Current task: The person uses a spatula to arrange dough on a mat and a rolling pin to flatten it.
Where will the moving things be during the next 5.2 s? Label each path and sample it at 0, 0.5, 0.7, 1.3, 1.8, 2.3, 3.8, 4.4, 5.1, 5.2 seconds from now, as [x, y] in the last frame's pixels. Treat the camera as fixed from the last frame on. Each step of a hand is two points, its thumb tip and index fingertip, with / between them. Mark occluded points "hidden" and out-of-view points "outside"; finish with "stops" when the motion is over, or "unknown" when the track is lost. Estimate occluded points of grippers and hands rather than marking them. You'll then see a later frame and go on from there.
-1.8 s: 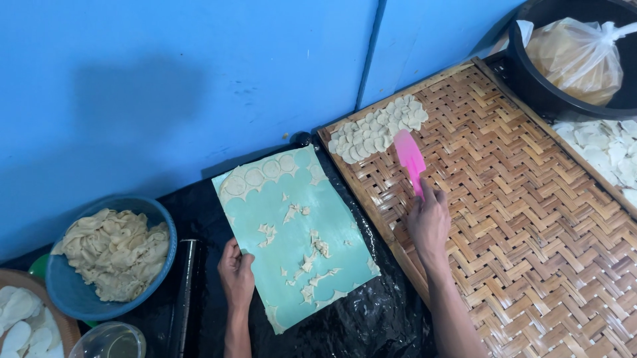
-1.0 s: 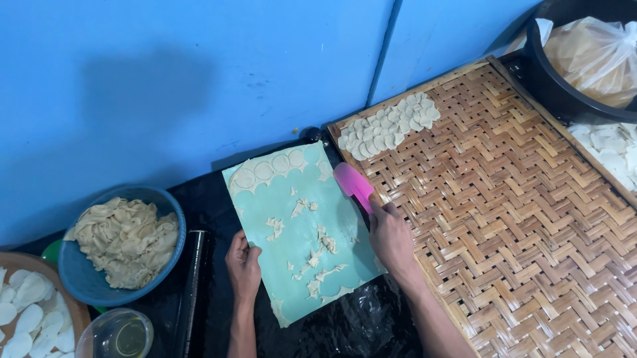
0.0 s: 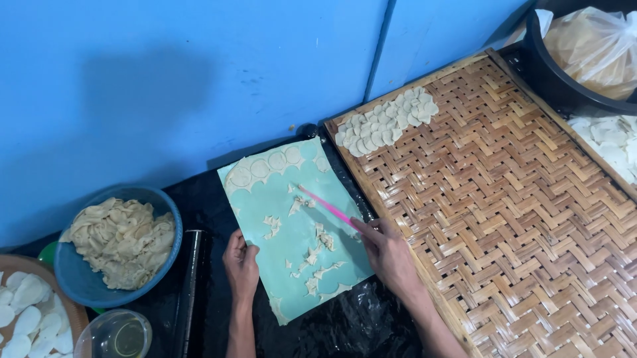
pink spatula: [331, 209] [347, 191] [342, 186] [341, 178] [424, 158] [427, 156] [351, 183] [358, 196] [352, 192] [338, 193]
mint green mat: [300, 228] [301, 228] [302, 227] [301, 226] [302, 227] [302, 225] [306, 248] stops
left hand: [254, 245]/[255, 228] [255, 245]/[255, 228] [256, 245]/[255, 228] [257, 245]/[257, 230] [258, 246]/[257, 229] [258, 245]/[258, 229] [252, 238]/[256, 226] [247, 233]/[250, 229] stops
right hand: [362, 239]/[353, 219] [358, 218]/[357, 204] [353, 213]/[353, 198] [358, 213]/[355, 196] [428, 189]/[432, 173] [435, 184]/[437, 170] [374, 221]/[376, 203] [380, 229]/[380, 214] [381, 230]/[378, 211] [373, 229]/[367, 210]

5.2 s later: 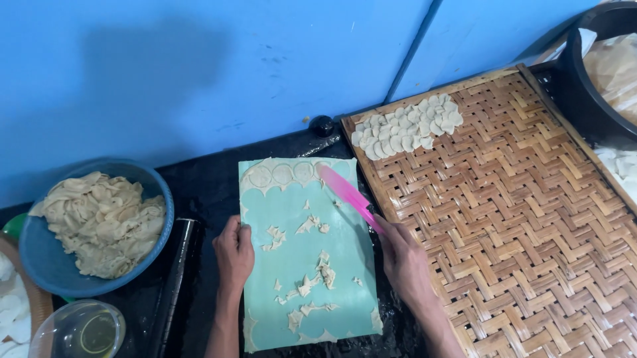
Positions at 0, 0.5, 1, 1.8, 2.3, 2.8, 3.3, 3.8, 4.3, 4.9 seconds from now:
pink spatula: [348, 194] [371, 198] [358, 186] [355, 192] [349, 187] [342, 186] [418, 183] [452, 154] [466, 161] [340, 190]
mint green mat: [307, 252] [307, 251] [308, 250] [309, 252] [309, 246] [309, 241] stops
round dough disc: [321, 171] [321, 171] [321, 171] [321, 171] [321, 171] [320, 160] [411, 150] [446, 125] [456, 126] hidden
right hand: [382, 237]/[378, 216] [402, 245]/[397, 221] [387, 231]/[381, 207] [378, 232]/[376, 215] [374, 231]/[369, 212] [366, 229]/[362, 210] [427, 232]/[426, 216] [459, 196]/[457, 183] [475, 202]/[479, 187] [362, 233]/[363, 214]

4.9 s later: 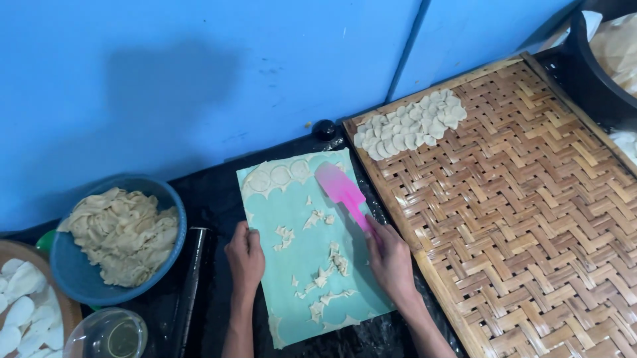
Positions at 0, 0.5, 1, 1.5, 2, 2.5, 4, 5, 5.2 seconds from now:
pink spatula: [343, 193] [331, 203] [346, 192] [326, 188] [417, 176] [461, 157] [472, 152] [316, 201] [334, 202]
round dough disc: [300, 170] [300, 170] [300, 170] [296, 169] [399, 147] [448, 127] [461, 115] hidden hidden
right hand: [368, 234]/[369, 216] [365, 240]/[360, 224] [375, 230]/[372, 214] [351, 224]/[349, 207] [433, 224]/[434, 209] [472, 193]/[474, 181] [488, 193]/[489, 173] [355, 237]/[347, 217] [372, 238]/[363, 218]

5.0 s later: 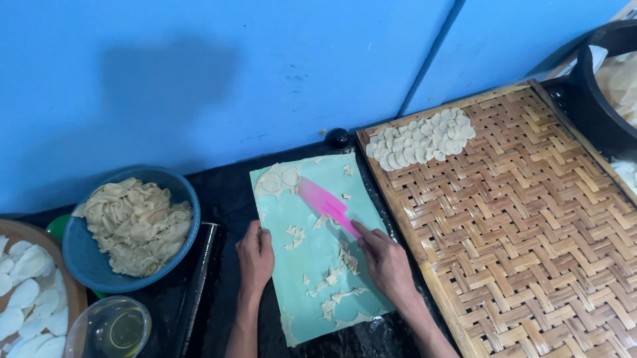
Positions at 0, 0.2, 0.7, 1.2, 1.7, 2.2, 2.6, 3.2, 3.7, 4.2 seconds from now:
pink spatula: [326, 205] [344, 207] [329, 192] [324, 191] [335, 189] [455, 186] [485, 166] [504, 168] [333, 202] [311, 195]
round dough disc: [290, 177] [290, 177] [290, 177] [294, 174] [305, 168] [440, 156] [475, 137] [472, 143] hidden hidden
right hand: [363, 242]/[357, 222] [380, 245]/[372, 225] [359, 229]/[354, 211] [352, 228]/[348, 210] [366, 234]/[356, 216] [469, 233]/[465, 218] [496, 207]/[496, 193] [509, 206]/[516, 191] [366, 239]/[363, 220] [343, 233]/[338, 212]

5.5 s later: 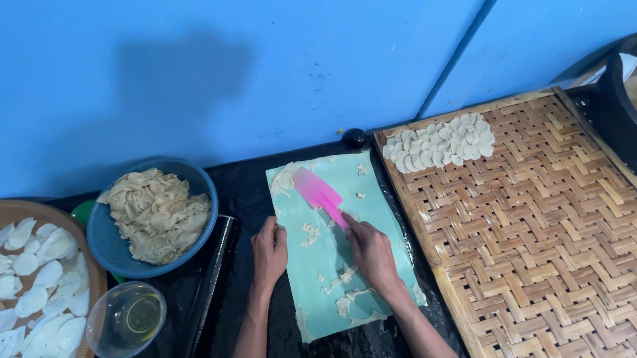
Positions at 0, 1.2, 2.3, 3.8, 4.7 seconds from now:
pink spatula: [320, 195] [313, 198] [313, 200] [526, 164] [397, 208]
round dough disc: [286, 179] [283, 178] [284, 179] [498, 144] hidden
right hand: [349, 232]/[344, 212] [344, 236]/[338, 221] [343, 233]/[336, 220] [524, 205]/[532, 188] [419, 249]/[420, 231]

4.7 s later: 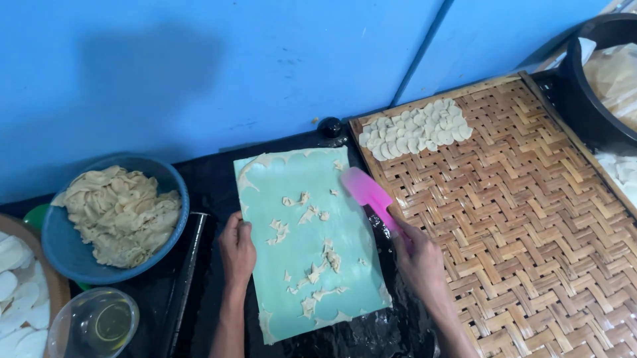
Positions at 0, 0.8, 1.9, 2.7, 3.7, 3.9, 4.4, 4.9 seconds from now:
pink spatula: [372, 197] [353, 168] [318, 172] [312, 184] [333, 183] [324, 226] [335, 219] [393, 236]
mint green mat: [310, 242] [310, 245] [313, 246] [313, 244] [312, 239] [305, 237] [304, 233] [299, 228]
left hand: [246, 223]/[251, 215] [246, 225]/[242, 202] [249, 223]/[247, 201] [252, 223]/[250, 205] [254, 223]/[250, 204] [248, 223]/[245, 205] [245, 222]/[240, 204] [241, 222]/[235, 205]
right hand: [395, 236]/[395, 219] [372, 201]/[373, 189] [347, 202]/[345, 192] [350, 213]/[343, 200] [372, 209]/[362, 194] [369, 241]/[354, 228] [377, 248]/[367, 230] [431, 273]/[429, 261]

